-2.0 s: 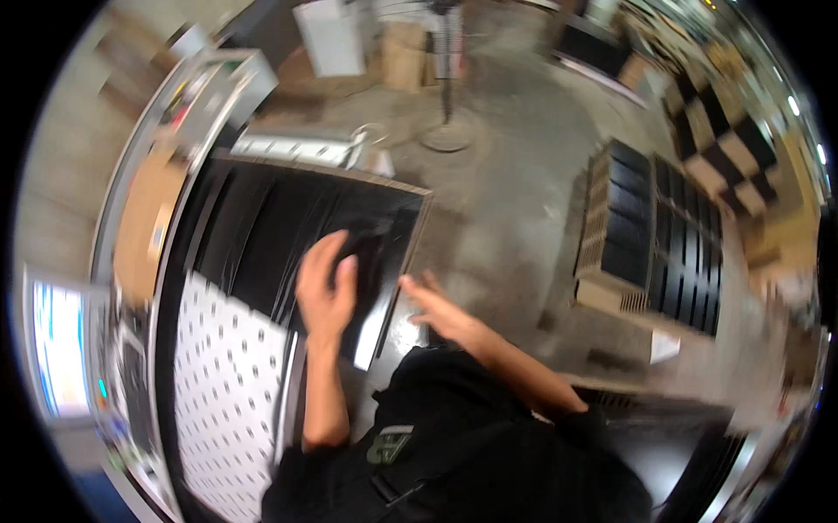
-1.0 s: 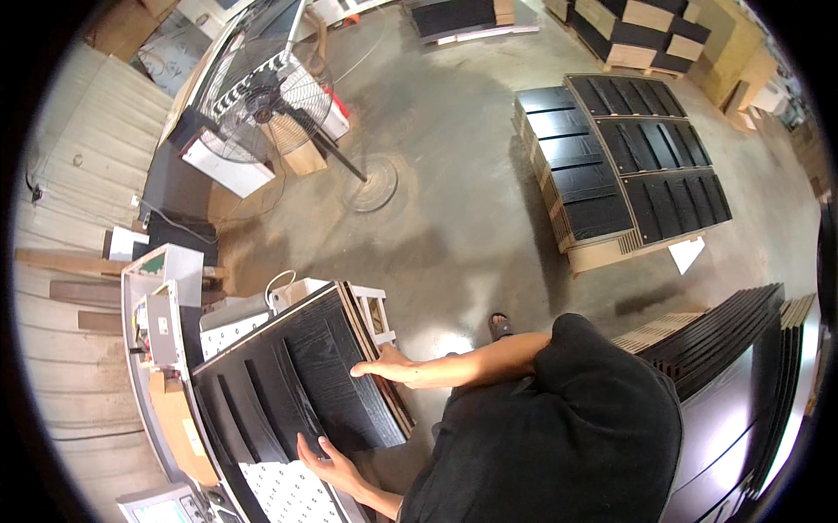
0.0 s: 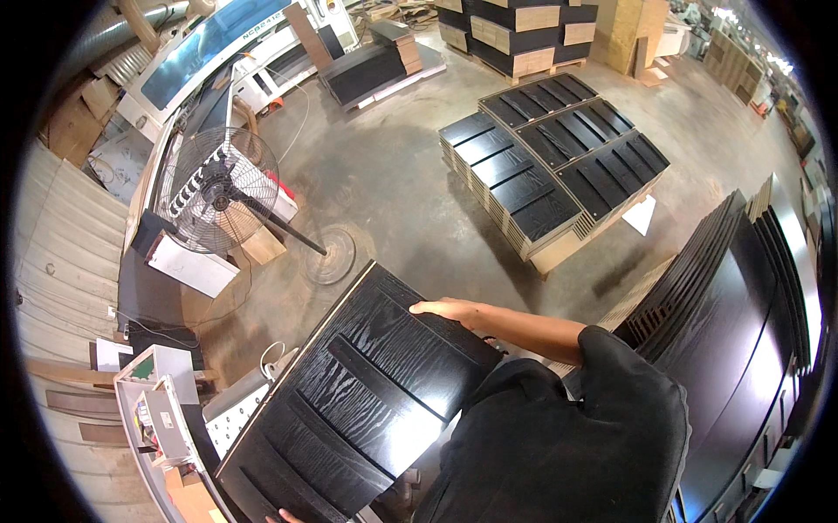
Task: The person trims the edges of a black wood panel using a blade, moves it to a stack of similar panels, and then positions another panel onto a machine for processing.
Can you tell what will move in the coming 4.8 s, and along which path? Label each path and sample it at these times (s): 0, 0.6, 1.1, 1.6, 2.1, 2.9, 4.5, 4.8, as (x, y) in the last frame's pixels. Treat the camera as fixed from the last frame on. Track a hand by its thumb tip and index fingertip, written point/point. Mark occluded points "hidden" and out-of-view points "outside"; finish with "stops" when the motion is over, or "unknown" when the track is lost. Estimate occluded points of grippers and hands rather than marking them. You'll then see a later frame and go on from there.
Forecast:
bundle of black slatted wood panels: (343, 416) (373, 380) (375, 381) (379, 383) (390, 378) (404, 263) (463, 121) (471, 123)
left hand: (282, 508)/(268, 517) (282, 390)/(269, 394) (279, 378)/(266, 383) (276, 377)/(265, 381) (270, 378)/(262, 386) (243, 320)/(245, 340) (354, 170)/(354, 191) (372, 174)/(371, 192)
right hand: (413, 309)/(417, 324) (411, 307)/(413, 315) (415, 303)/(419, 315) (426, 304)/(431, 316) (448, 291)/(449, 311) (479, 183)/(472, 206) (530, 102)/(535, 118) (530, 99)/(539, 116)

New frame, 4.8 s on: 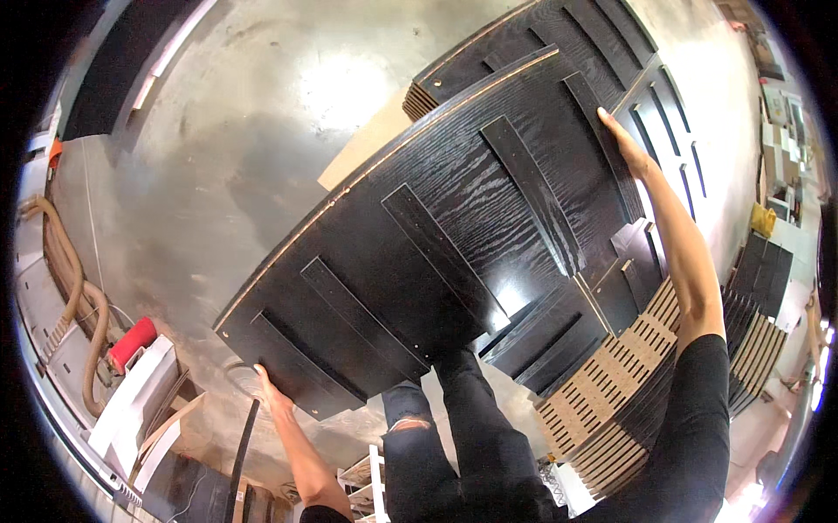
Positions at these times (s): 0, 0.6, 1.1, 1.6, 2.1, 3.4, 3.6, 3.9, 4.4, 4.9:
bundle of black slatted wood panels: (443, 242) (447, 237) (456, 236) (454, 232) (455, 229) (463, 243) (457, 248) (450, 234) (425, 203) (418, 198)
left hand: (256, 364)/(268, 359) (264, 360)/(277, 356) (274, 355)/(291, 349) (278, 336)/(297, 328) (216, 292)/(243, 282) (217, 195)/(227, 196) (185, 126)/(184, 134) (224, 95)/(222, 98) (448, 65)/(435, 71) (480, 64)/(471, 70)
right hand: (604, 112)/(591, 127) (592, 104)/(585, 118) (544, 175)/(563, 149) (414, 351)/(440, 340) (395, 355)/(390, 350) (317, 393)/(311, 391) (288, 363)/(274, 356) (280, 347)/(271, 335) (269, 351)/(260, 327) unknown

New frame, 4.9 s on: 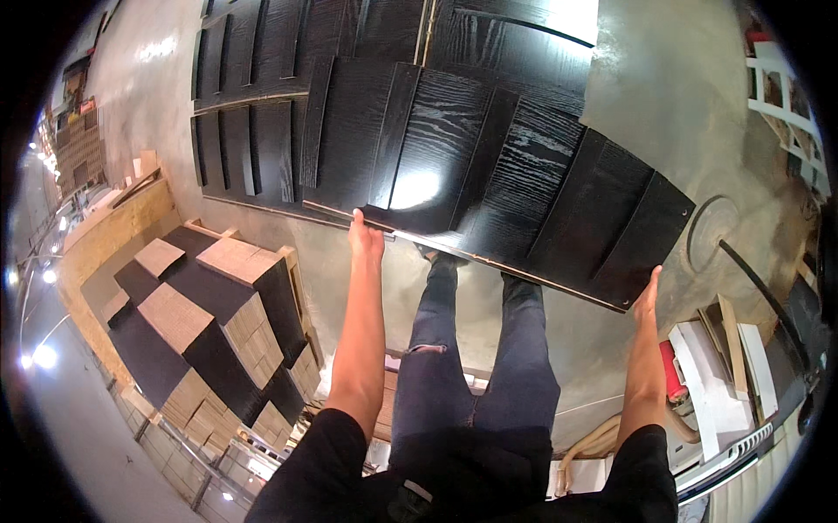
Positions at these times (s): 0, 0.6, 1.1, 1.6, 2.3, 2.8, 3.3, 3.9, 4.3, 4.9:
bundle of black slatted wood panels: (482, 170) (476, 173) (476, 178) (479, 176) (380, 217) (372, 184) (378, 178) (384, 179) (381, 176) (377, 178)
left hand: (355, 211)/(364, 209) (296, 149)/(297, 151) (295, 136)/(306, 149) (300, 129)/(311, 140) (235, 214)/(249, 222) (235, 179)/(248, 187) (239, 172)/(252, 176) (257, 188)/(254, 187) (257, 182)/(255, 179) (244, 179)/(258, 182)

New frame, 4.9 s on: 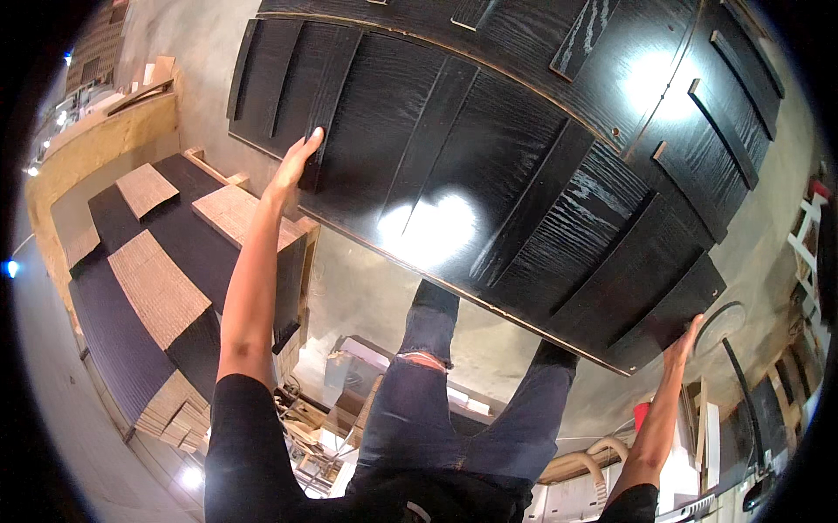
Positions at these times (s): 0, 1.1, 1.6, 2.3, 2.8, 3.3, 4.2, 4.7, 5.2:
bundle of black slatted wood panels: (524, 209) (499, 191) (479, 197) (489, 192) (484, 191) (492, 193) (485, 193) (493, 196) (495, 197)
left hand: (321, 129)/(330, 137) (309, 143)/(295, 134) (304, 139)/(289, 130) (301, 139)/(298, 139) (304, 139)/(303, 134) (306, 136)/(286, 129) (307, 144)/(287, 134) stops
right hand: (699, 316)/(685, 303) (676, 331)/(659, 316) unknown

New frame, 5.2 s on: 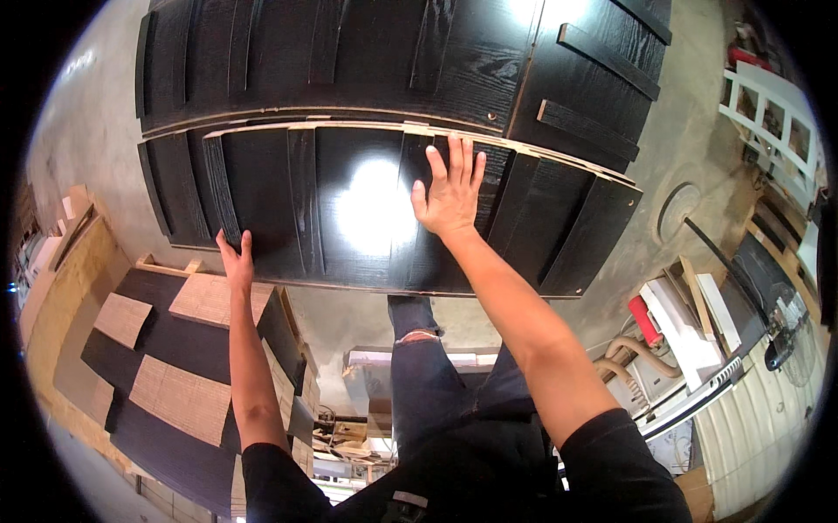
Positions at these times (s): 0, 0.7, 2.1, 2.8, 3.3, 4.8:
bundle of black slatted wood panels: (409, 212) (346, 184) (376, 189) (428, 200) (431, 199) (430, 189)
left hand: (247, 231)/(225, 228) (252, 221)/(222, 219) (287, 261)/(298, 245) (550, 201)/(546, 171) (623, 198)/(608, 169) (620, 191)/(606, 165)
right hand: (419, 184)/(433, 147) (442, 188)/(451, 156) (604, 251)/(584, 242) (592, 268)/(571, 254) (562, 291)/(547, 268) (556, 289)/(547, 270)

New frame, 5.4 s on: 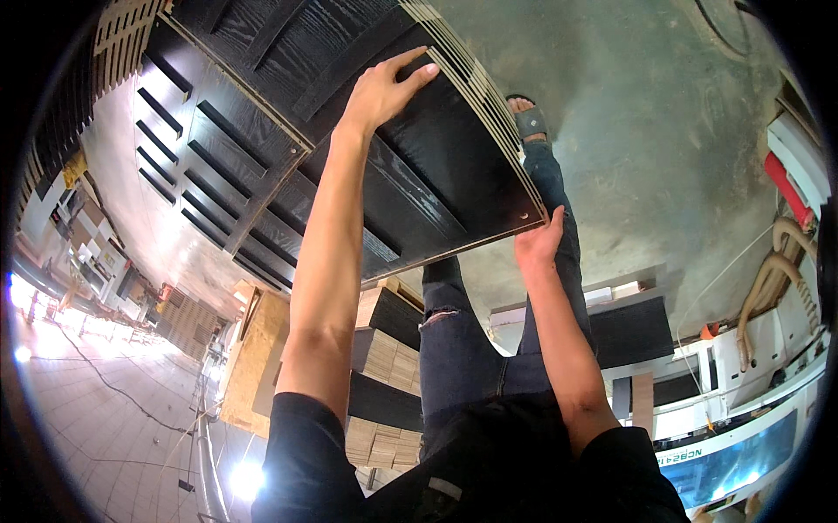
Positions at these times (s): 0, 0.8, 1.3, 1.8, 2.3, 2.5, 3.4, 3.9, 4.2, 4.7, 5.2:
bundle of black slatted wood panels: (360, 203) (365, 207) (367, 203) (358, 208) (319, 241) (319, 241) (318, 237) (319, 234) (323, 225) (333, 222) (333, 222)
left hand: (437, 71)/(422, 53) (445, 73)/(426, 53) (443, 70)/(424, 53) (458, 66)/(443, 49) (346, 166)/(312, 149) (341, 271)/(325, 267) (315, 283)/(329, 268) (314, 286)/(328, 271) (318, 282)/(330, 268) (384, 278)/(392, 267) (487, 334)/(496, 325)
right hand: (560, 206)/(531, 190) (560, 207)/(530, 190) (560, 204)/(530, 187) (577, 206)/(539, 193) (613, 176)/(614, 167) (414, 123)/(415, 94) (243, 222)/(262, 195) (245, 220)/(265, 198) (246, 223)/(250, 196) (348, 277)/(338, 267) (496, 288)/(494, 271)

